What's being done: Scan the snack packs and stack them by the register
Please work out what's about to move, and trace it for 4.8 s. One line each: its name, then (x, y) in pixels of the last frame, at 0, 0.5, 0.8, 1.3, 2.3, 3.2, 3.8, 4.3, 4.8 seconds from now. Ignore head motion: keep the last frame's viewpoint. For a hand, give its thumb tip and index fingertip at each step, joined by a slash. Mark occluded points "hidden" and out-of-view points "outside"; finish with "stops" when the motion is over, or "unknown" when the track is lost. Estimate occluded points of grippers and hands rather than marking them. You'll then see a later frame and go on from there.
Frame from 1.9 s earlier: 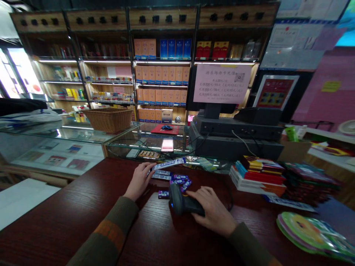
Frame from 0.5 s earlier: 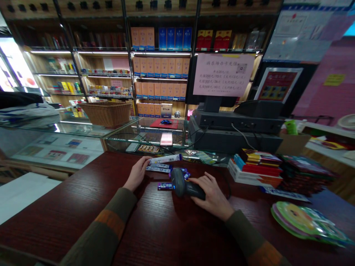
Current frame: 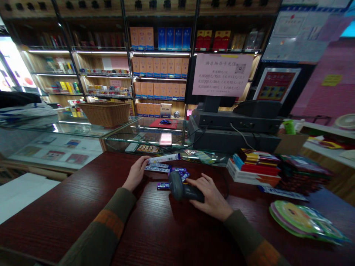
black handheld barcode scanner: (183, 190) (180, 197) (180, 197) (183, 195) stops
long blue-and-white snack pack: (164, 158) (164, 159) (166, 160) (172, 163) (185, 167) (228, 167) (267, 179) (282, 189) (285, 194)
left hand: (148, 160)/(151, 160) (148, 160)/(151, 159) (150, 160)/(152, 159) (154, 162)/(158, 160) (166, 170)/(170, 159) (206, 170)/(215, 158) (244, 181)/(254, 168) (260, 190)/(267, 178) (263, 196)/(269, 184)
right hand: (194, 199)/(186, 182) (190, 207)/(182, 191) (190, 189)/(186, 177) (191, 163)/(189, 165) (202, 171)/(201, 163) (248, 173)/(250, 168) (292, 186)/(296, 186) (308, 196)/(312, 196) (312, 203)/(313, 203)

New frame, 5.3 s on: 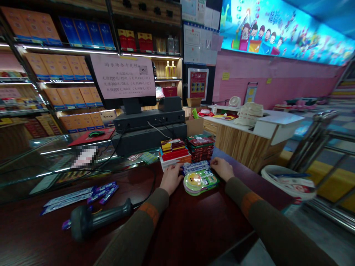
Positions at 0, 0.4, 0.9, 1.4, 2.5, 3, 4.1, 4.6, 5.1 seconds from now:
long blue-and-white snack pack: (68, 197) (68, 197) (68, 197) (68, 197) (68, 197) (68, 197) (82, 193) (83, 186) (95, 185)
left hand: (181, 177)/(184, 166) (181, 177)/(182, 165) (174, 175)/(177, 163) (154, 174)/(158, 165) (70, 196)/(79, 187) (52, 204)/(60, 196) (48, 206)/(52, 202) (52, 201)/(56, 199) (67, 197)/(70, 190)
right hand: (212, 165)/(211, 165) (212, 165)/(211, 164) (209, 161)/(206, 159) (193, 161)/(191, 161) (129, 182)/(128, 182) (110, 183)/(110, 185) (101, 184)/(100, 185) (103, 182)/(102, 178) (106, 179)/(108, 181)

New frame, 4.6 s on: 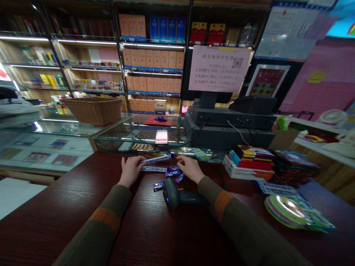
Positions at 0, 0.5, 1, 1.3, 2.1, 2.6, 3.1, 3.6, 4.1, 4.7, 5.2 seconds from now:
black handheld barcode scanner: (179, 197) (179, 197) (179, 197) (179, 197) (179, 197) (179, 197) (179, 197) (180, 197) (185, 186) (182, 195) (181, 198)
long blue-and-white snack pack: (156, 159) (169, 163) (185, 165) (183, 166) (183, 169) (182, 171) (173, 162) (169, 159) stops
left hand: (145, 162)/(146, 162) (156, 165)/(156, 160) (168, 169)/(169, 163) (166, 167)/(167, 166) (168, 172)/(170, 161) (167, 171)/(171, 163) (158, 165)/(162, 157) (153, 163)/(157, 156) stops
right hand: (179, 163)/(176, 159) (186, 162)/(185, 164) (202, 166)/(200, 162) (201, 169)/(198, 167) (200, 169)/(198, 170) (198, 170)/(196, 169) (195, 180)/(192, 174) (188, 207)/(183, 190) (192, 196)/(187, 181) (191, 204)/(183, 183) (187, 201)/(183, 184)

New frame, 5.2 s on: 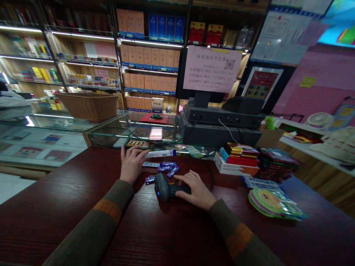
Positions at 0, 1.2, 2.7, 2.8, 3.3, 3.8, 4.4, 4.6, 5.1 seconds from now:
long blue-and-white snack pack: (161, 154) (176, 162) (252, 170) (257, 173) (266, 180) (268, 180) (260, 180) stops
left hand: (145, 157)/(149, 151) (156, 165)/(162, 158) (232, 169)/(233, 169) (238, 171)/(238, 170) (248, 175)/(248, 176) (248, 177)/(245, 177) (245, 178)/(243, 178) (244, 178)/(243, 177) (241, 175)/(242, 174)
right hand: (176, 193)/(173, 178) (192, 160)/(191, 165) (275, 173)/(273, 174) (280, 176)/(277, 177) (285, 181)/(282, 181) unknown

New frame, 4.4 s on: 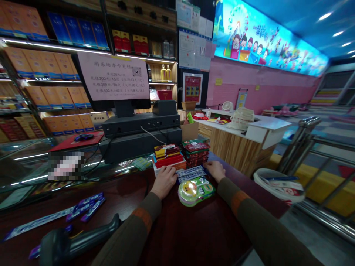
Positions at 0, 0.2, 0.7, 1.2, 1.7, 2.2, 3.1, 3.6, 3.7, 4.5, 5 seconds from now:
long blue-and-white snack pack: (41, 222) (41, 222) (41, 222) (41, 222) (41, 222) (41, 222) (41, 222) (58, 216) (57, 214) (70, 208) (79, 207)
left hand: (176, 177)/(175, 177) (175, 177)/(175, 176) (169, 178)/(171, 175) (159, 185)/(161, 174) (120, 191)/(121, 181) (66, 199)/(69, 192) (42, 225)/(50, 213) (41, 225)/(51, 212) (39, 225)/(49, 212) (53, 221)/(62, 203) (55, 224)/(64, 209)
right hand: (204, 164)/(204, 165) (205, 164)/(205, 164) (207, 166)/(205, 164) (196, 167)/(195, 165) (166, 178)/(164, 173) (136, 190)/(134, 185) (92, 202)/(91, 198) (78, 205)/(78, 201) (76, 206)/(76, 201) (76, 208)/(72, 201) (91, 199)/(90, 195)

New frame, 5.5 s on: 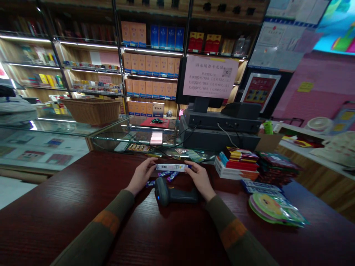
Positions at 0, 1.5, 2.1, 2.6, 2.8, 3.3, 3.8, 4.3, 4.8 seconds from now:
long blue-and-white snack pack: (171, 168) (164, 164) (162, 162) (161, 163) (161, 162) (161, 161) (164, 162) (166, 164) (166, 166)
left hand: (155, 166)/(157, 160) (148, 167)/(150, 160) (147, 166)/(148, 159) (147, 165)/(149, 159) (146, 164)/(148, 159) (146, 164)/(148, 158) (147, 165)/(149, 158) (150, 166)/(152, 160) (151, 168)/(152, 160)
right hand: (185, 168)/(183, 162) (179, 209)/(176, 183) (176, 204)/(172, 187) (175, 201)/(172, 185) (176, 201)/(172, 186) (175, 208)/(170, 186) (176, 192)/(173, 181) (184, 164)/(183, 160) (183, 163)/(182, 164)

